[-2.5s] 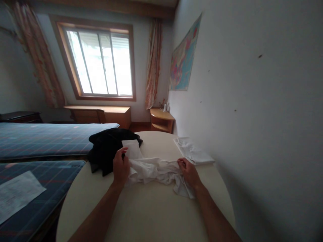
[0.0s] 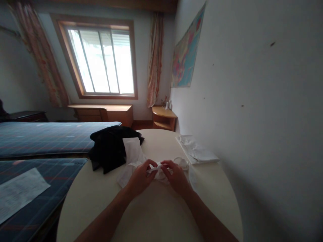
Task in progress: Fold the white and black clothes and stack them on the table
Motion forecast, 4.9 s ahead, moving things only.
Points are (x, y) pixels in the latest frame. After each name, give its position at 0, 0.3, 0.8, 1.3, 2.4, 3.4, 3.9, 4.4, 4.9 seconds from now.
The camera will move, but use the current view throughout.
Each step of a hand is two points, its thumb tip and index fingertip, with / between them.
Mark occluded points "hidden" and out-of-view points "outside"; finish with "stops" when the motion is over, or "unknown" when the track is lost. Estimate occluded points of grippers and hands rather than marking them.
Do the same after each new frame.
white T-shirt: (159, 172) (159, 173) (158, 170) (160, 171) (163, 200) (153, 168) (154, 162) (155, 162) (159, 163)
left hand: (156, 170)/(156, 168) (158, 170)/(160, 168) (138, 151)/(136, 153) (147, 168)/(143, 157) (142, 181)/(147, 171) (133, 153)/(133, 150) (147, 177)/(149, 172) (136, 152)/(134, 154) (142, 157)/(136, 154)
right hand: (162, 166)/(160, 164) (162, 169)/(162, 163) (180, 165)/(178, 162) (175, 171)/(173, 161) (180, 183)/(176, 175) (187, 155)/(186, 155) (170, 169)/(168, 159) (185, 153)/(189, 148) (182, 157)/(190, 148)

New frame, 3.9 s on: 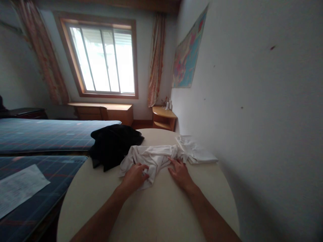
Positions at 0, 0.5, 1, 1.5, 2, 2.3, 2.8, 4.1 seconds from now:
white T-shirt: (153, 161) (155, 161) (159, 162) (159, 162) (158, 162) (157, 162) (155, 162) (160, 163)
left hand: (147, 175)/(148, 170) (136, 150)/(135, 152) (142, 155)/(136, 152) (145, 161)/(147, 151) (142, 155)/(137, 148) (139, 159)/(139, 147) (126, 152)/(122, 144) (152, 164)/(153, 164)
right hand: (170, 168)/(168, 159) (185, 153)/(188, 148) (182, 157)/(190, 148) (179, 162)/(179, 150) (180, 162)/(179, 152) (178, 163)/(180, 157) (190, 153)/(190, 154) (187, 153)/(188, 152)

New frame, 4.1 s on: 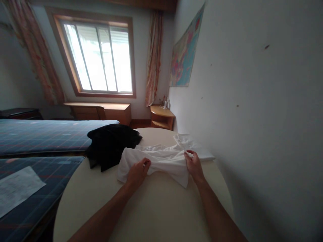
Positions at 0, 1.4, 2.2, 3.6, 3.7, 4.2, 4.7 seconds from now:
left hand: (149, 163)/(151, 163) (147, 163)/(147, 165) (151, 167)/(150, 164) (128, 162)/(129, 160) (133, 156)/(134, 156) (150, 166)/(152, 156) (155, 168)/(156, 166)
right hand: (185, 152)/(186, 151) (180, 157)/(182, 160) (177, 158)/(175, 157) (195, 151)/(196, 148) (188, 152)/(187, 150) (153, 170)/(155, 161) (157, 168)/(157, 168)

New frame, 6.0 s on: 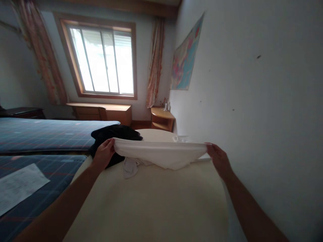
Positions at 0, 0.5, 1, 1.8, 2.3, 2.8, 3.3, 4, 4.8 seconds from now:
white T-shirt: (160, 154) (161, 178) (162, 190) (161, 192) (163, 193) (161, 188) (158, 186) (157, 175) (159, 175)
right hand: (208, 145)/(204, 144) (208, 180)/(205, 182) (196, 211)/(193, 204) (200, 237)/(190, 222) (186, 220)/(181, 214) (180, 223)/(167, 199) (177, 167)/(177, 168) (183, 138)/(184, 139) (189, 144)/(192, 143)

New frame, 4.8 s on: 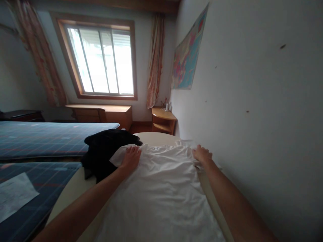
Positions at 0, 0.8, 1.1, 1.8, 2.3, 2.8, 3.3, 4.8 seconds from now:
white T-shirt: (160, 188) (153, 198) (157, 198) (159, 199) (157, 201) (161, 194) stops
left hand: (137, 156)/(142, 151) (125, 181)/(123, 177) (147, 178)/(146, 171) (149, 174)/(147, 164) (150, 179)/(146, 169) (155, 174)/(152, 162) (158, 177)/(158, 165) unknown
right hand: (194, 150)/(198, 149) (164, 189)/(164, 174) (164, 186)/(166, 170) (165, 174)/(168, 165) (159, 184)/(166, 170) (171, 166)/(171, 164) (165, 162)/(168, 158) (203, 150)/(203, 147)

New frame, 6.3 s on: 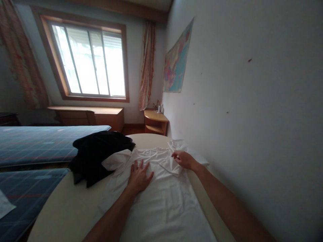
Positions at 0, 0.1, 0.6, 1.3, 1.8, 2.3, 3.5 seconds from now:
left hand: (152, 173)/(149, 162) (152, 173)/(149, 162) (152, 173)/(149, 162) (146, 166)/(144, 158) (142, 168)/(139, 159) (152, 171)/(151, 160) (155, 175)/(155, 165)
right hand: (176, 159)/(172, 158) (179, 166)/(174, 163) (186, 169)/(183, 168) (154, 157)/(157, 153) (153, 154)/(156, 149) (181, 155)/(182, 158) (176, 161)/(176, 158)

